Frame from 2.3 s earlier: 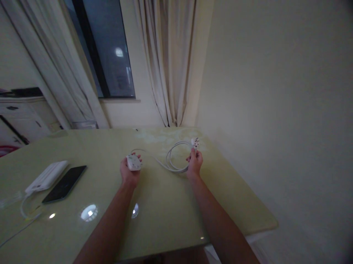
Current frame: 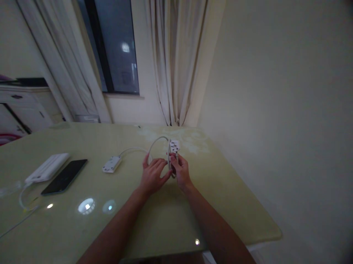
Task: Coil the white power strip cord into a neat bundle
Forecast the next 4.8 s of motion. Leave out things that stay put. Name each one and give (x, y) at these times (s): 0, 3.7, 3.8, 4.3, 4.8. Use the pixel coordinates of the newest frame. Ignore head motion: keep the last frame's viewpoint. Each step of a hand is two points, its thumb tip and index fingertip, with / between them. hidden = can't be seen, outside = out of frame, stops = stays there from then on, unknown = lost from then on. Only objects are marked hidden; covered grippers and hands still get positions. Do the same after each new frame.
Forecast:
white power strip with cord: (112, 164) (108, 144) (130, 160) (159, 172) (157, 171)
left hand: (170, 170)/(171, 164) (87, 130)/(91, 130) (116, 144)/(118, 147) (139, 166)/(141, 159) (140, 167)/(139, 164)
right hand: (171, 156)/(168, 155) (207, 109)/(209, 118) (186, 137)/(187, 145) (180, 154)/(180, 154) (179, 151)/(176, 160)

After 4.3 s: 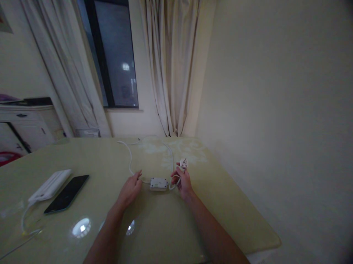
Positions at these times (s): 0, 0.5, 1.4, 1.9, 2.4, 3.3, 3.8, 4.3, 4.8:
white power strip with cord: (159, 184) (157, 184) (171, 170) (167, 156) (160, 165) (150, 195) (162, 199) (215, 181) (209, 166)
left hand: (140, 179)/(141, 172) (140, 180)/(139, 178) (164, 178)/(166, 172) (163, 175)/(167, 175) (165, 183)/(162, 166) (140, 169)/(145, 167) (148, 169)/(156, 168) (56, 164)/(73, 171) unknown
right hand: (179, 165)/(178, 165) (177, 163)/(175, 172) (164, 176)/(165, 183) (164, 174)/(159, 175) (164, 173)/(160, 179) (163, 179)/(157, 181) (160, 179)/(158, 179) (209, 170)/(207, 171) (210, 156)/(208, 157)

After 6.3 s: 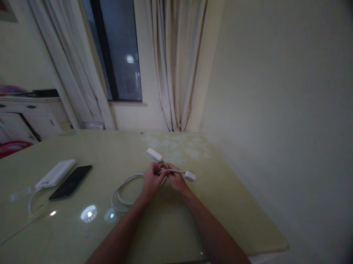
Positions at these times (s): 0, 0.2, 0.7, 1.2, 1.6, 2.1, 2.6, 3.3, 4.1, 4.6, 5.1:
white power strip with cord: (154, 155) (156, 152) (126, 158) (153, 158) (155, 165) (138, 164) (129, 154) (143, 155) (111, 160) (128, 153) (158, 166)
left hand: (169, 169)/(161, 170) (166, 166)/(164, 168) (148, 158)/(152, 161) (173, 176)/(171, 170) (172, 178)/(171, 172) (168, 174)/(164, 171) (155, 164)/(154, 164) (155, 160)/(157, 158) (125, 159)/(127, 159) (132, 156)/(134, 160) (153, 172)/(149, 171)
right hand: (164, 168)/(161, 169) (166, 167)/(160, 169) (175, 159)/(164, 160) (179, 156)/(177, 159) (174, 160)/(175, 168) (170, 165)/(162, 159) (162, 176)/(160, 163) (161, 176)/(157, 170) (186, 154)/(182, 158) (197, 152)/(192, 157) (174, 160)/(173, 163)

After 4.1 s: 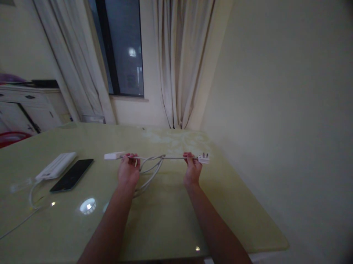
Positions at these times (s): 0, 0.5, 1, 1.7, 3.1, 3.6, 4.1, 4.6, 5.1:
white power strip with cord: (113, 155) (130, 149) (159, 163) (150, 157) (119, 148) (124, 151) (157, 156) (155, 147) (161, 154)
left hand: (127, 154)/(130, 155) (135, 152)/(136, 156) (154, 169)/(151, 167) (131, 157)/(127, 151) (153, 164)/(157, 159) (140, 162)/(140, 161) (163, 166)/(165, 164) (152, 165)/(148, 157) (171, 170)/(174, 164)
right hand: (189, 152)/(185, 156) (201, 151)/(195, 156) (177, 158)/(175, 160) (167, 165)/(164, 170) (161, 174)/(158, 171) (166, 165)/(164, 168) (178, 159)/(176, 159) (182, 155)/(181, 153) (174, 157)/(175, 152)

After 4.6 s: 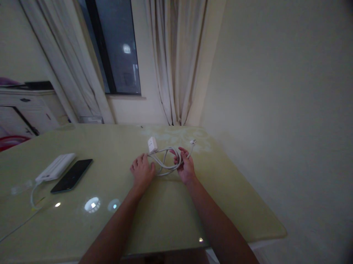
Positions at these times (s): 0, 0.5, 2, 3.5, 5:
white power strip with cord: (153, 144) (159, 151) (156, 158) (160, 157) (205, 137)
left hand: (151, 162)/(147, 154) (170, 166)/(173, 160) (154, 158)/(153, 150) (123, 156)/(129, 155) (144, 153)/(148, 152)
right hand: (180, 151)/(180, 149) (173, 153)/(173, 148) (178, 153)/(185, 147) (180, 154)/(180, 153) (207, 146)/(206, 159)

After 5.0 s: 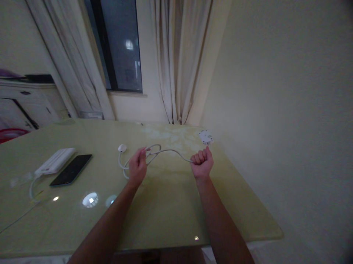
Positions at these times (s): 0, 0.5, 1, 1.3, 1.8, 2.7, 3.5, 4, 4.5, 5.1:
white power strip with cord: (206, 137) (199, 144) (192, 145) (181, 143) (179, 150) (163, 158) (180, 152) (192, 143) (187, 145) (195, 143)
left hand: (144, 151)/(148, 150) (169, 163)/(170, 167) (164, 157)/(167, 161) (167, 157)/(172, 159) (155, 153)/(156, 161) (171, 173)/(172, 173) (148, 151)/(147, 152) (156, 153)/(158, 159) (151, 149)/(154, 154) (166, 164)/(162, 167)
right hand: (207, 146)/(206, 159) (202, 148)/(200, 161) (166, 157)/(164, 154) (167, 158)/(164, 155) (178, 150)/(183, 144) (165, 160)/(168, 151) (185, 148)/(186, 150) (198, 146)/(198, 147) (192, 147)/(194, 147) (198, 146)/(200, 148)

